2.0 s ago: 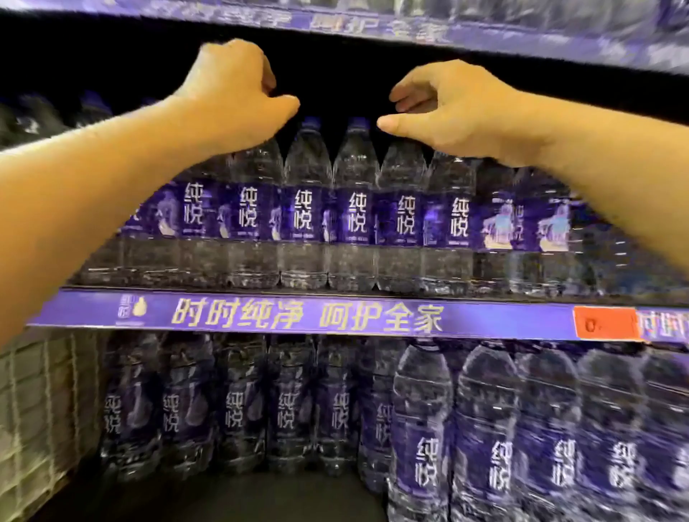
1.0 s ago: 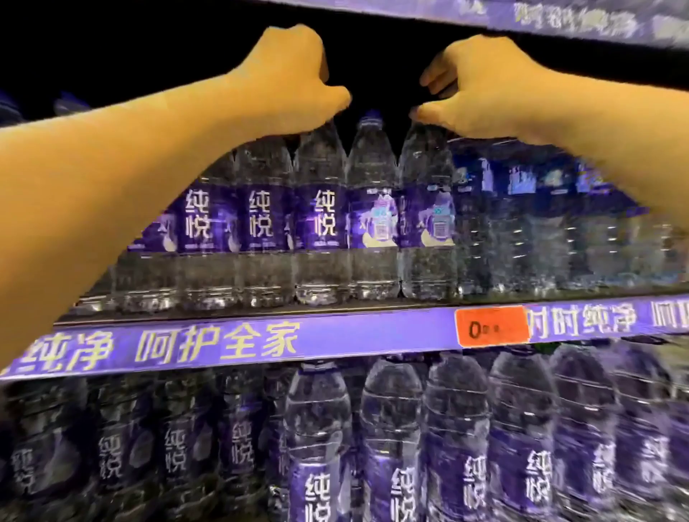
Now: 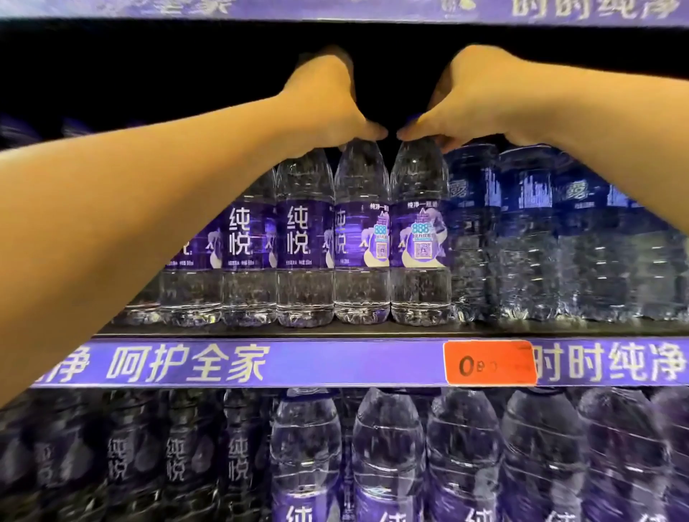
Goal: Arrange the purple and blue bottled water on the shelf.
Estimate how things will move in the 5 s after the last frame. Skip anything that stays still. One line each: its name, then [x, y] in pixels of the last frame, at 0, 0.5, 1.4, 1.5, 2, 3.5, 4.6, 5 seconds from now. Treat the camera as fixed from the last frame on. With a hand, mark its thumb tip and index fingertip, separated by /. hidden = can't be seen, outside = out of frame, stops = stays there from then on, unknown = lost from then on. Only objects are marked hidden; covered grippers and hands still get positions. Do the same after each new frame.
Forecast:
blue-label water bottle: [473, 226] [473, 226] [473, 226] [473, 226] [473, 226] [473, 226] [492, 221] [483, 223]
blue-label water bottle: [527, 226] [527, 226] [527, 226] [527, 226] [527, 226] [527, 226] [550, 219] [534, 222]
left hand: [390, 128]/[365, 107] [386, 129]/[366, 108] [388, 126]/[369, 108] [391, 125]/[372, 101] [349, 103]/[330, 92] [283, 137]/[269, 107] [480, 137]/[459, 138] [477, 129]/[463, 120]
right hand: [396, 134]/[401, 95] [406, 132]/[401, 99] [398, 138]/[402, 106] [396, 140]/[401, 106] [399, 119]/[425, 84] [289, 146]/[320, 100] [516, 129]/[549, 125] [514, 136]/[523, 119]

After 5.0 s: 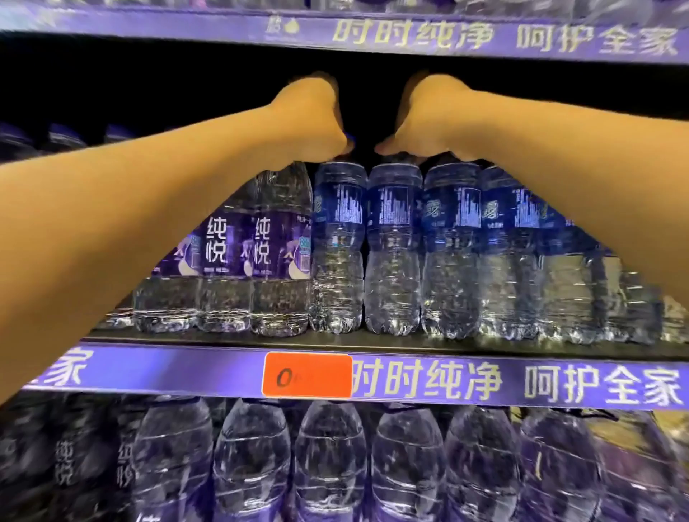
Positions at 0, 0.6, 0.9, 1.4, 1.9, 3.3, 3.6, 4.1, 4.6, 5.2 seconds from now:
left hand: [348, 145]/[339, 136] [334, 138]/[334, 128] [357, 140]/[344, 131] [351, 143]/[341, 128] [369, 146]/[350, 124] [367, 141]/[343, 133] [368, 132]/[357, 119] [298, 196]/[315, 149] [314, 196]/[304, 132] [368, 167]/[344, 137]
right hand: [379, 154]/[396, 138] [374, 141]/[382, 117] [386, 142]/[380, 122] [377, 146]/[381, 126] [380, 146]/[377, 122] [392, 142]/[392, 129] [383, 142]/[381, 133] [385, 194]/[394, 126] [381, 200]/[393, 128] [378, 195]/[375, 138]

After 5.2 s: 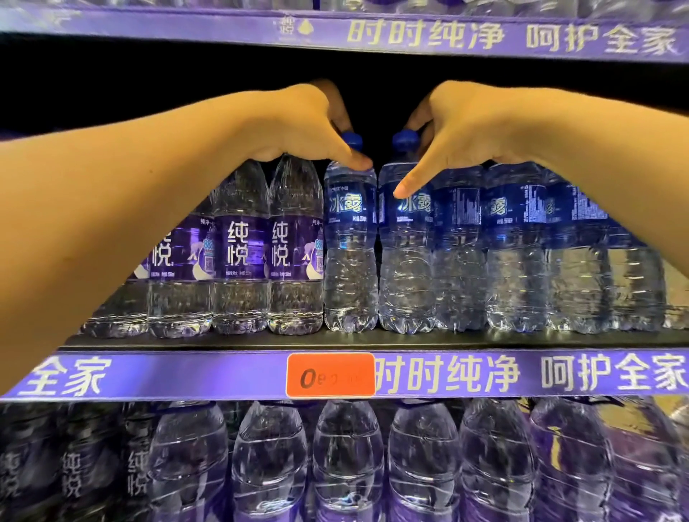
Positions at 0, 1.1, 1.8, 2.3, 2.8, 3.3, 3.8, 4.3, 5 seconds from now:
left hand: [380, 167]/[352, 137] [499, 144]/[471, 141] [494, 167]/[449, 135] [475, 158]/[458, 147] [473, 153]/[458, 145] [493, 148]/[465, 148] [487, 160]/[450, 141] [491, 174]/[442, 157] [489, 163]/[445, 140]
right hand: [392, 195]/[384, 138] [507, 147]/[547, 144] [513, 146]/[515, 136] [501, 149]/[509, 129] [500, 146]/[505, 133] [502, 145]/[509, 130] [504, 151]/[506, 132] [498, 153]/[502, 139] [501, 162]/[497, 149]

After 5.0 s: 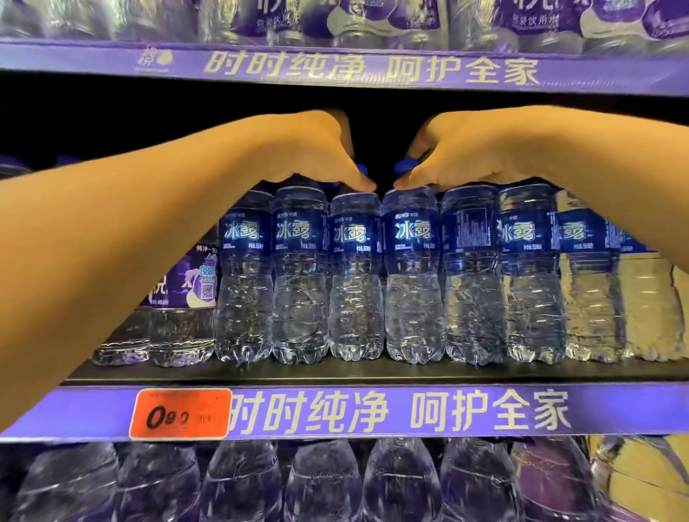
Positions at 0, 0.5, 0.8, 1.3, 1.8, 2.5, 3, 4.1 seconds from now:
blue-label water bottle: [532, 264] [532, 264] [532, 264] [532, 264] [532, 264] [532, 264] [548, 265] [531, 263]
left hand: [380, 188]/[348, 166] [324, 187]/[312, 172] [342, 177]/[323, 160] [371, 181]/[365, 178] [373, 175]/[368, 172] [410, 146]/[381, 154] [502, 166]/[473, 166] [478, 176]/[476, 163]
right hand: [393, 187]/[396, 174] [398, 187]/[405, 163] [398, 185]/[402, 157] [396, 187]/[396, 166] [395, 186]/[400, 169] [462, 155]/[471, 127] [524, 166]/[566, 165] [501, 174]/[516, 165]

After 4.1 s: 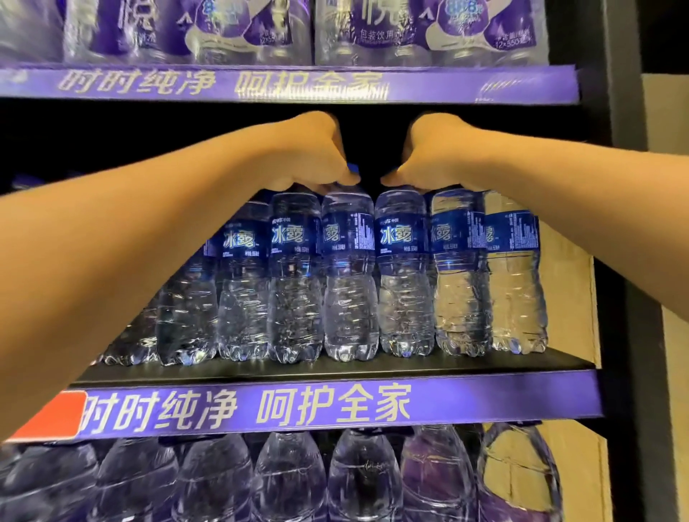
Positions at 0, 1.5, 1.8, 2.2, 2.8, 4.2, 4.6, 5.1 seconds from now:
blue-label water bottle: [461, 264] [461, 264] [461, 264] [462, 264] [460, 263] [450, 277] stops
blue-label water bottle: [515, 262] [515, 262] [515, 262] [514, 260] [510, 261] [506, 261] [517, 275] [517, 275]
left hand: [355, 181]/[352, 169] [402, 157]/[380, 160] [462, 159]/[433, 170] [470, 165]/[449, 172] [489, 182]/[445, 162] [410, 155]/[387, 160] [269, 180]/[255, 168] [223, 178]/[217, 159]
right hand: [374, 180]/[397, 170] [422, 150]/[441, 158] [508, 166]/[513, 162] [498, 179]/[506, 180] [504, 175]/[510, 178] [477, 166]/[494, 169] [361, 176]/[386, 164] [384, 184]/[392, 173]

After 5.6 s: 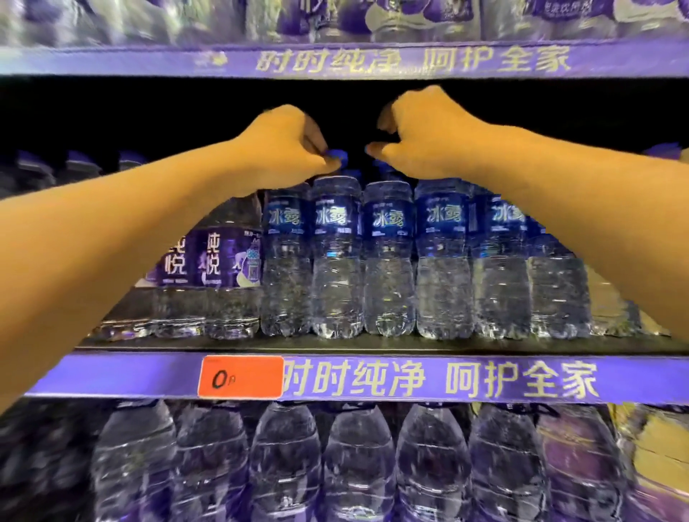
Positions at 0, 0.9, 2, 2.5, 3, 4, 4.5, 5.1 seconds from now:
blue-label water bottle: [337, 246] [337, 247] [392, 287] [392, 287] hidden hidden hidden hidden
blue-label water bottle: [389, 250] [389, 248] [440, 285] [440, 285] hidden hidden hidden hidden
large purple-label water bottle: [581, 470] [581, 470] [581, 470] [581, 470] [581, 470] [573, 508] [567, 506] [564, 505]
large purple-label water bottle: [659, 470] [659, 470] [659, 470] [659, 470] [659, 470] outside [661, 519] [659, 517]
right hand: [363, 150]/[389, 143] [370, 164]/[387, 161] [603, 407]/[594, 361] outside outside [671, 411]/[685, 424] [663, 403]/[662, 405] [656, 403]/[655, 398]

